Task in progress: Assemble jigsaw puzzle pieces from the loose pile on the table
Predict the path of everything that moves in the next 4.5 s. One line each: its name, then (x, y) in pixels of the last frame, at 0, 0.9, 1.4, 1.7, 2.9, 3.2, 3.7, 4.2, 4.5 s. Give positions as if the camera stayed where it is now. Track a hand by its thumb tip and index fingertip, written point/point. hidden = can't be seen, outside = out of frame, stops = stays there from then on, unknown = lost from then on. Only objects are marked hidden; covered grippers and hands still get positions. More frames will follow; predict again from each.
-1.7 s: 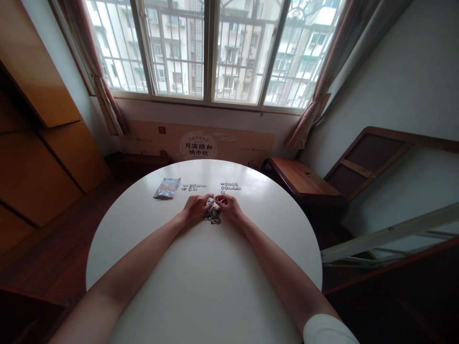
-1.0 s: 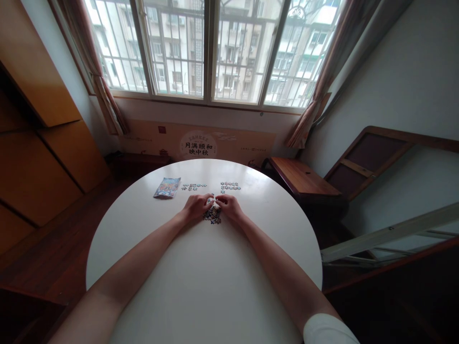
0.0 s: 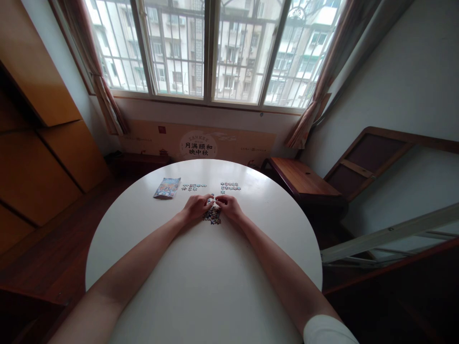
small jigsaw puzzle piece: (214, 199) (204, 192) (196, 193) (199, 193) (201, 189) stops
left hand: (213, 203)/(214, 199) (204, 193)/(202, 191) (201, 197)/(197, 197) (206, 198)/(201, 201) (207, 198)/(203, 194) (208, 199)/(204, 192) (209, 199)/(201, 194) (209, 198)/(201, 193) (211, 198)/(202, 189)

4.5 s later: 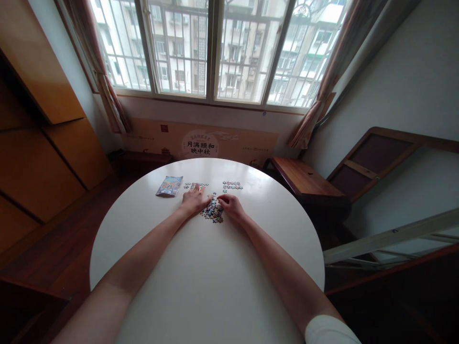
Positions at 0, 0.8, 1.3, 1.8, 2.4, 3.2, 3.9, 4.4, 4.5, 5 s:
left hand: (213, 197)/(204, 188) (206, 196)/(202, 198) (207, 196)/(202, 194) (207, 195)/(202, 193) (206, 196)/(201, 194) stops

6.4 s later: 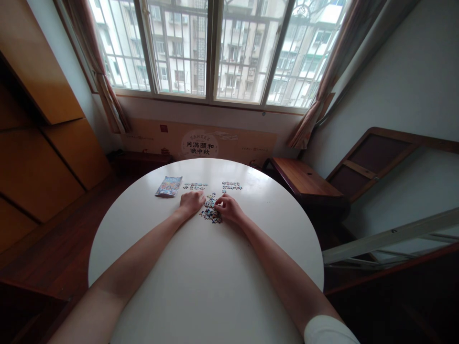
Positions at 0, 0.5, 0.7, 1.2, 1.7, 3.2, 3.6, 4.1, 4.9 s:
small jigsaw puzzle piece: (214, 206) (216, 204) (216, 204) (216, 204) (219, 203) (218, 200) stops
left hand: (205, 197)/(201, 197) (205, 197)/(201, 198) (205, 197)/(201, 198) (205, 197)/(201, 198) (205, 196)/(201, 198) (208, 196)/(209, 193) (213, 203)/(215, 199) stops

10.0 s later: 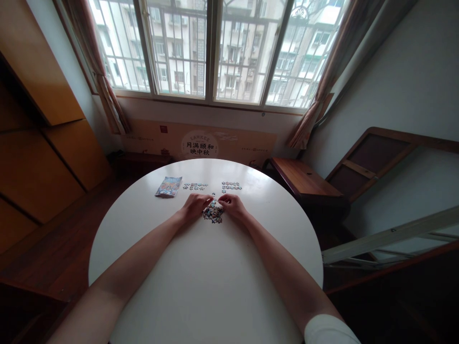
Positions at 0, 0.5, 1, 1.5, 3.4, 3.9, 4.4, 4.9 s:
small jigsaw puzzle piece: (218, 201) (224, 195) (229, 196) (228, 193) stops
small jigsaw puzzle piece: hidden hidden hidden hidden (220, 210) (220, 210) (220, 195) (217, 199)
left hand: (212, 201)/(213, 200) (213, 200)/(213, 197) (212, 199)/(211, 201) (212, 199)/(211, 200) (205, 197)/(202, 201) (205, 197)/(202, 201) (212, 199)/(214, 195) (214, 203)/(214, 199)
right hand: (220, 202)/(218, 202) (226, 197)/(224, 198) (231, 198)/(230, 200) (227, 199)/(227, 200) unknown

